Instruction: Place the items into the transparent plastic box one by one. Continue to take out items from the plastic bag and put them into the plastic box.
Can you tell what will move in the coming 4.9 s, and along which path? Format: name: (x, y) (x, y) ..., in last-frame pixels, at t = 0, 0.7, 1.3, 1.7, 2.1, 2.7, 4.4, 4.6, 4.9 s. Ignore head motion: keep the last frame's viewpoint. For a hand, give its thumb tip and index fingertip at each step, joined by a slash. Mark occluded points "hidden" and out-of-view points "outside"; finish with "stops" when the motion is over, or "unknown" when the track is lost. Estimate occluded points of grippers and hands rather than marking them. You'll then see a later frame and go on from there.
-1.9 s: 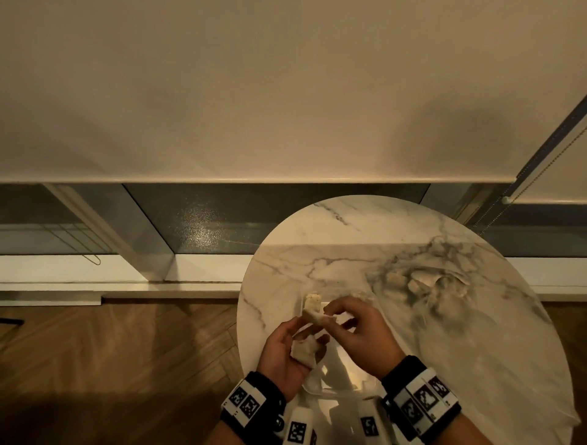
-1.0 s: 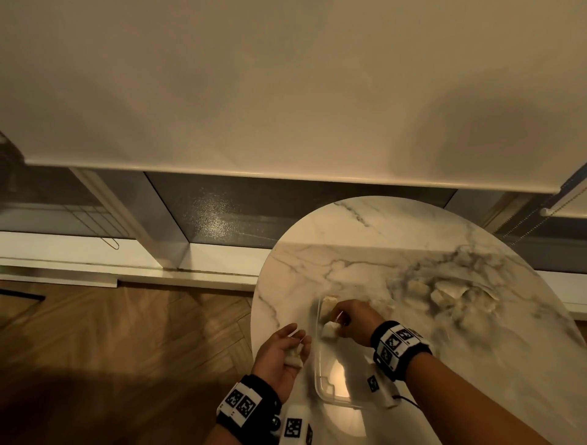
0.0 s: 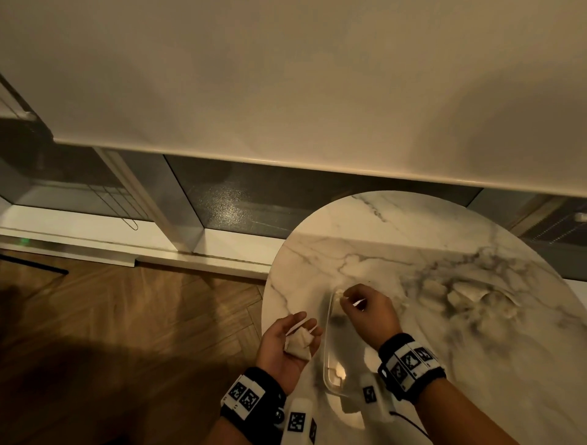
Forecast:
flat greyish tea bag: (299, 342) (341, 345) (352, 334) (382, 314) (388, 309) (390, 312) (395, 315) stops
clear plastic bag of tea bags: (479, 310) (479, 310) (479, 310) (479, 310) (479, 310) (479, 310) (487, 326) (472, 311) (473, 311)
left hand: (301, 318)/(310, 317) (341, 322)/(353, 312) (352, 338)/(356, 336) (333, 336)/(329, 320) (328, 342)/(326, 327) (328, 342)/(326, 328) (522, 377)/(560, 345) (534, 367)/(562, 332) unknown
right hand: (343, 300)/(343, 299) (351, 338)/(353, 327) (363, 333)/(366, 327) (384, 320)/(384, 321) (396, 314)/(391, 312) (404, 305)/(398, 297) (480, 324)/(494, 331) (465, 321)/(457, 311) unknown

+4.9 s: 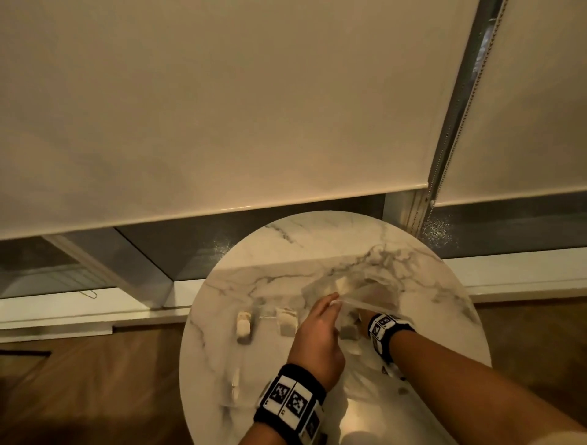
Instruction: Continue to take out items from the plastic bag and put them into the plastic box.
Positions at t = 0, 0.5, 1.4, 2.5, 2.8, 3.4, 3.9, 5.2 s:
clear plastic bag of tea bags: (357, 305) (357, 305) (358, 301) (378, 310) stops
handful of tea bags: hidden hidden (379, 333) (250, 361) (218, 359) (195, 351) (205, 363) (169, 367)

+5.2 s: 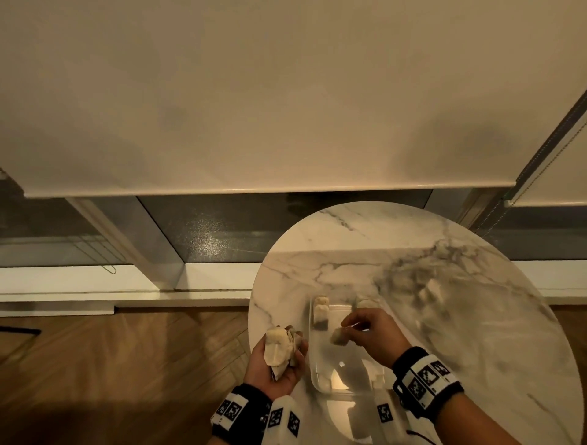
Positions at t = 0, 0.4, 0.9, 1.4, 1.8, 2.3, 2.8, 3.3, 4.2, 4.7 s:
handful of tea bags: (281, 350) (267, 352) (267, 354) (271, 355) (275, 358) (281, 361) (283, 355) (295, 359) (288, 359) (289, 359)
small cream tea bag: (339, 336) (323, 337) (319, 318) (320, 318) (321, 317) (320, 317) hidden hidden (318, 315) (318, 315)
small cream tea bag: hidden hidden hidden hidden hidden hidden hidden (295, 341) (338, 327) (329, 332)
left hand: (280, 331)/(297, 332) (264, 335)/(285, 333) (263, 337)/(281, 336) (268, 337)/(286, 336) (273, 341)/(289, 337) (278, 343)/(294, 341) (280, 338)/(294, 335) (291, 335)/(306, 329) (289, 336)/(298, 337) (290, 338)/(297, 341)
right hand: (340, 332)/(342, 329) (332, 331)/(327, 331) (327, 316)/(324, 313) (318, 330)/(328, 313) (314, 321)/(322, 315) (322, 322)/(326, 323) (304, 324)/(299, 322) (287, 343)/(289, 336) (332, 319)/(333, 322) (332, 328)/(334, 330)

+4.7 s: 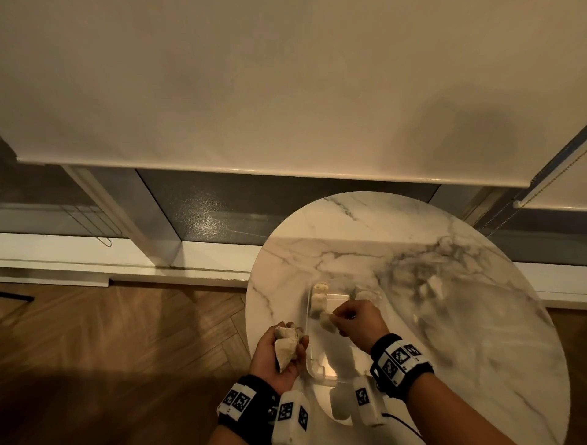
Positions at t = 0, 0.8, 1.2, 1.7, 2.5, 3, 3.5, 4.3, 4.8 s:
handful of tea bags: (287, 346) (273, 348) (272, 348) (281, 346) (305, 339) (309, 340) (286, 341) (278, 341) (269, 342)
small cream tea bag: (327, 321) (321, 320) (315, 312) (317, 312) hidden hidden (318, 313) stops
flat greyish tea bag: hidden hidden hidden hidden hidden (333, 325) (356, 307) (364, 333) (358, 306)
left hand: (289, 324)/(296, 328) (275, 328)/(283, 329) (273, 328)/(281, 329) (282, 326)/(290, 326) (312, 312)/(326, 309) (313, 321)/(323, 325) (285, 324)/(296, 326) (277, 324)/(287, 326) (268, 322)/(279, 325)
right hand: (332, 318)/(334, 320) (326, 314)/(326, 316) (321, 307)/(322, 304) (326, 307)/(330, 298) (308, 345)/(305, 334) (341, 311)/(344, 314) (362, 296)/(360, 299) (360, 332)/(361, 332) (366, 307)/(358, 312)

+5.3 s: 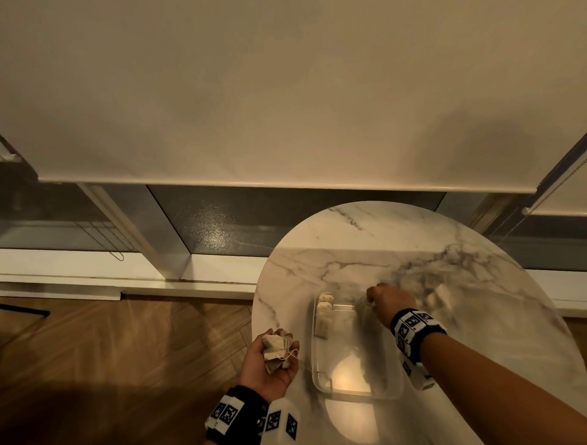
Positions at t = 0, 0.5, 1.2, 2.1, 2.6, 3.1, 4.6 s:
handful of tea bags: (278, 350) (284, 349) (294, 348) (304, 345) (290, 347) (281, 345) (296, 324)
small cream tea bag: hidden hidden hidden (306, 330) (344, 318) (326, 338) hidden
left hand: (277, 333)/(287, 334) (286, 331)/(294, 334) (294, 328)/(305, 332) (306, 322)/(322, 322) (291, 327)/(299, 331) (281, 326)/(289, 329) (292, 300)/(308, 301)
right hand: (376, 301)/(370, 299) (393, 309)/(388, 290) (372, 327)/(365, 326) (307, 326)/(310, 329) (347, 311)/(345, 317) (330, 332)/(328, 334) (327, 330)/(324, 324)

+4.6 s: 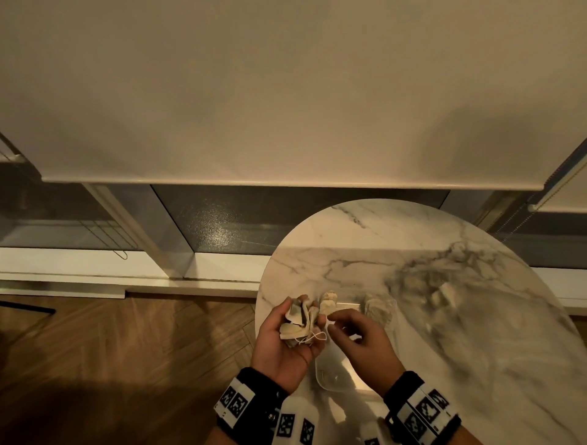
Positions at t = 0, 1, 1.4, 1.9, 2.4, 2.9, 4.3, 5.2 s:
handful of tea bags: (300, 323) (308, 332) (312, 330) (305, 332) (299, 334) (297, 330) (329, 339) (317, 336)
flat greyish tea bag: hidden hidden (342, 322) (365, 330) (377, 331) (375, 325) hidden hidden
left hand: (295, 299)/(311, 300) (312, 307)/(325, 310) (315, 312)/(326, 320) (306, 314)/(319, 319) (299, 316)/(312, 321) (297, 313)/(309, 317) (330, 318)/(344, 318) (317, 317)/(327, 321)
right hand: (331, 329)/(327, 323) (319, 331)/(322, 333) (343, 300)/(345, 307) (365, 319)/(361, 311) (381, 331)/(375, 330) (387, 317)/(383, 319) (345, 337)/(333, 321) (368, 307)/(364, 305)

